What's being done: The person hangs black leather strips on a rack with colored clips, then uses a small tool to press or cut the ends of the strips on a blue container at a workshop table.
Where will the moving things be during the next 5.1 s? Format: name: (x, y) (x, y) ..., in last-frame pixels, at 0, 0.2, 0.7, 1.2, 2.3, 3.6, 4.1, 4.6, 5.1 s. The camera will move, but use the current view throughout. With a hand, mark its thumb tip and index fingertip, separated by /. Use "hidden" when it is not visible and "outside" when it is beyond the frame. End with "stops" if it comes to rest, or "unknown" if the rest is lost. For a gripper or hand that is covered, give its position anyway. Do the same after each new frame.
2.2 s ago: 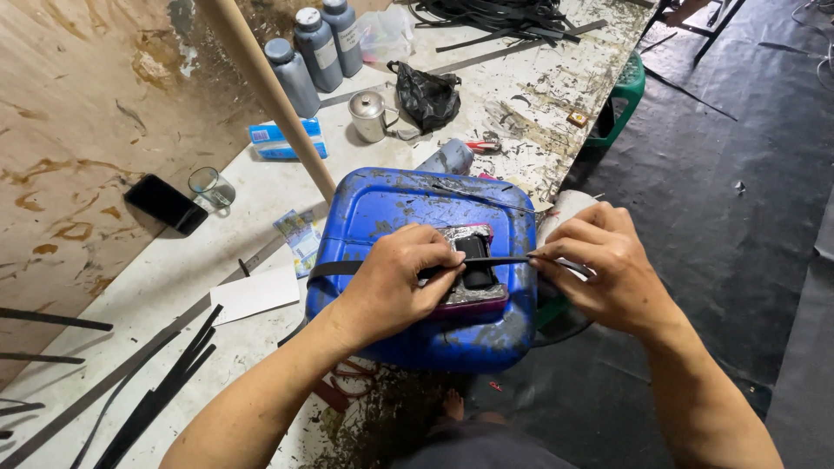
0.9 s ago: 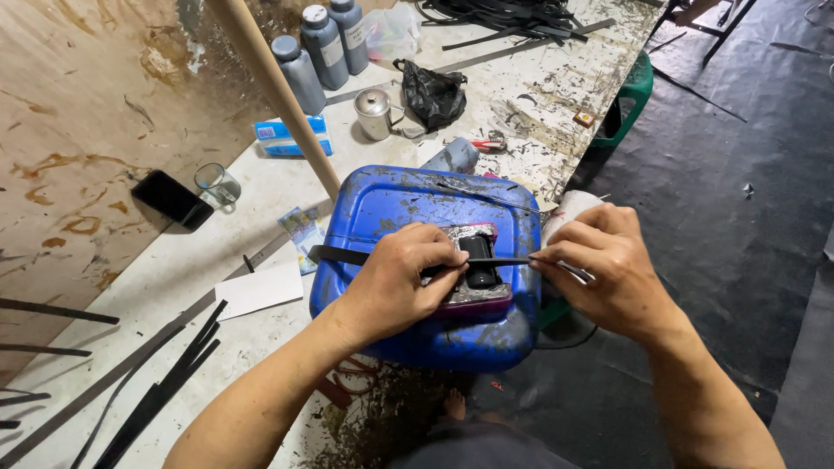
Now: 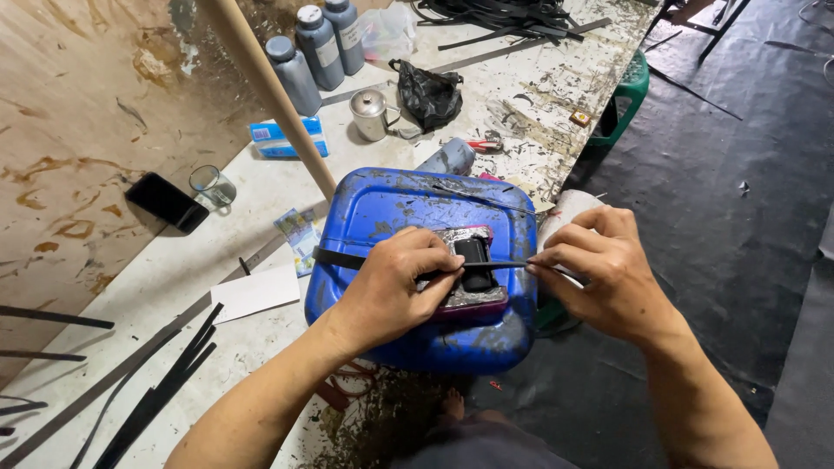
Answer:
black leather strip: (502, 264) (474, 263) (479, 266) (490, 265) (481, 262) (479, 262) (500, 262) (526, 260) (530, 253)
left hand: (456, 270)/(460, 274) (458, 268)/(461, 275) (457, 268)/(459, 274) (456, 269)/(459, 274) (449, 266)/(450, 270) (452, 270)/(453, 269) (468, 263)/(463, 274) (488, 260)/(481, 264) (489, 255)/(486, 258)
right hand: (527, 265)/(537, 270) (487, 264)/(498, 269) (497, 265)/(507, 272) (510, 264)/(520, 269) (500, 261)/(506, 265) (497, 257)/(506, 263) (520, 256)/(531, 265) (552, 251)/(562, 264) (552, 241)/(569, 263)

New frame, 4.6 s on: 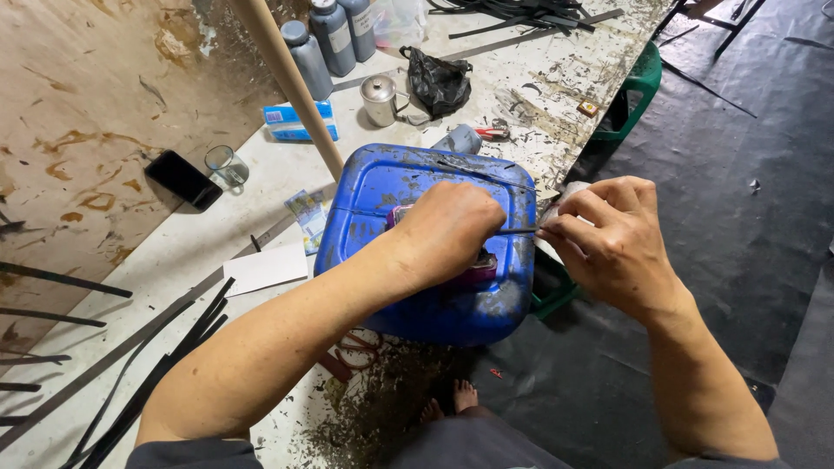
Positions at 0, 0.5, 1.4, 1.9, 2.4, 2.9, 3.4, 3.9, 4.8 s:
black leather strip: (520, 232) (523, 224) (518, 225) (548, 271) (539, 338) (569, 437) outside outside outside
left hand: (484, 233)/(477, 236) (485, 227)/(482, 230) (484, 233)/(486, 210) (545, 311)/(527, 309) (537, 346)/(531, 373) (569, 455)/outside outside outside outside
right hand: (544, 222)/(553, 235) (543, 210)/(558, 231) (538, 212)/(556, 246) (568, 295)/(574, 296) (558, 347)/(555, 352) outside outside outside outside

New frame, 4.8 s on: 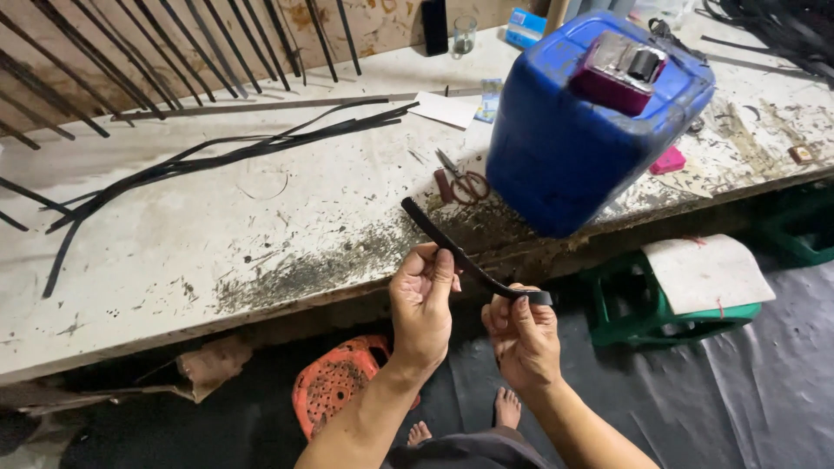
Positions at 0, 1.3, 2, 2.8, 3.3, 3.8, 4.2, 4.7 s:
black leather strip: (502, 289) (646, 124) (644, 113) (666, 104) (664, 106) (663, 106) (659, 109) (661, 117)
thin metal tool: hidden (673, 57) (697, 99) (692, 117) (696, 122) (697, 124) (714, 102) (699, 90)
left hand: (449, 256)/(450, 256) (645, 125)/(640, 130) (639, 104)/(636, 114) (662, 97)/(659, 111) (659, 98)/(656, 114) (658, 99)/(655, 113) (655, 105)/(651, 119) (657, 116)/(654, 131)
right hand: (521, 298)/(510, 296) (668, 68)/(680, 61) (687, 108)/(695, 103) (702, 126)/(711, 122) (705, 132)/(717, 128) (707, 133)/(718, 127) (716, 112)/(728, 110) (715, 99)/(715, 101)

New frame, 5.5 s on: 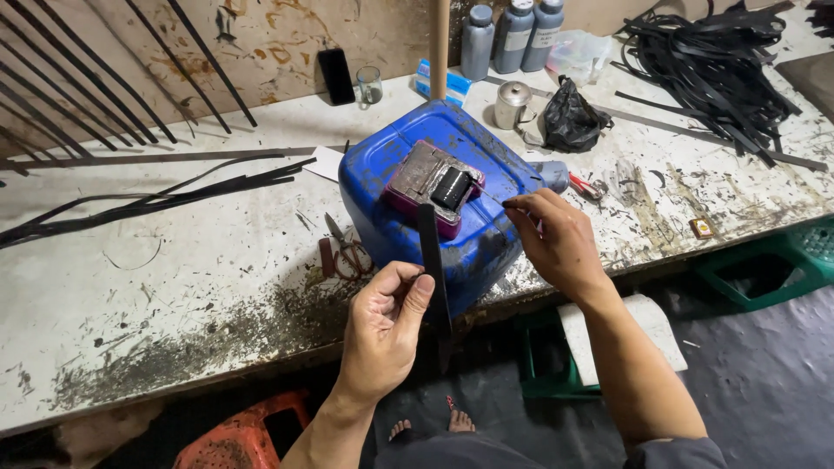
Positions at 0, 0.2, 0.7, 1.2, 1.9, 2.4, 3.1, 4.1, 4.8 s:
thin metal tool: (493, 198) (496, 191) (492, 186) (492, 190) (459, 290) (455, 303) (450, 298) (456, 295) (522, 160)
left hand: (430, 281)/(430, 294) (426, 281)/(427, 294) (419, 279)/(419, 295) (418, 276)/(419, 290) (416, 272)/(420, 279) (417, 278)/(421, 288) (415, 284)/(422, 297) (417, 284)/(420, 291) (419, 291)/(421, 301)
right hand: (511, 211)/(507, 205) (510, 201)/(506, 194) (506, 195)/(505, 193) (508, 202)/(504, 198) (488, 294)/(484, 290) (491, 295)/(485, 293) (484, 289)/(480, 292) (485, 286)/(479, 287) (526, 190)/(513, 173)

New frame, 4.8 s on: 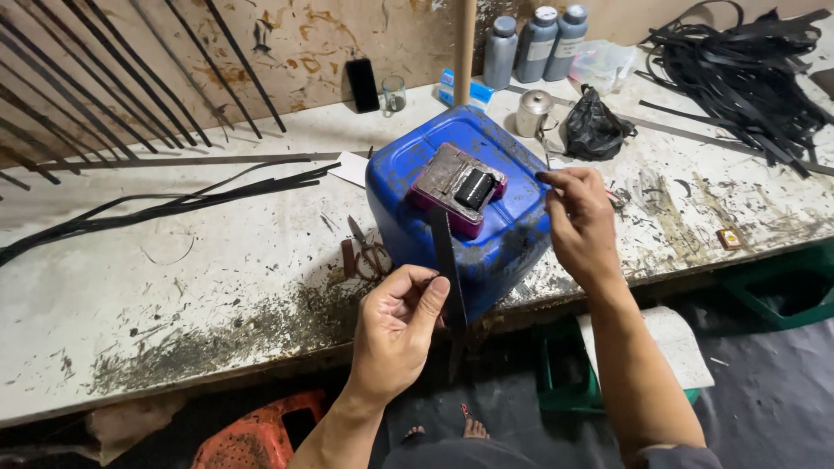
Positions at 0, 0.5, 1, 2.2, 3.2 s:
black leather strip: (452, 287) (449, 293) (427, 341) outside outside
thin metal tool: (547, 162) (519, 157) (522, 204) hidden hidden
left hand: (445, 284)/(446, 294) (440, 295)/(441, 303) (411, 346)/(410, 351) outside outside
right hand: (550, 192)/(537, 176) (518, 193)/(519, 175) (475, 413)/(441, 420) outside outside

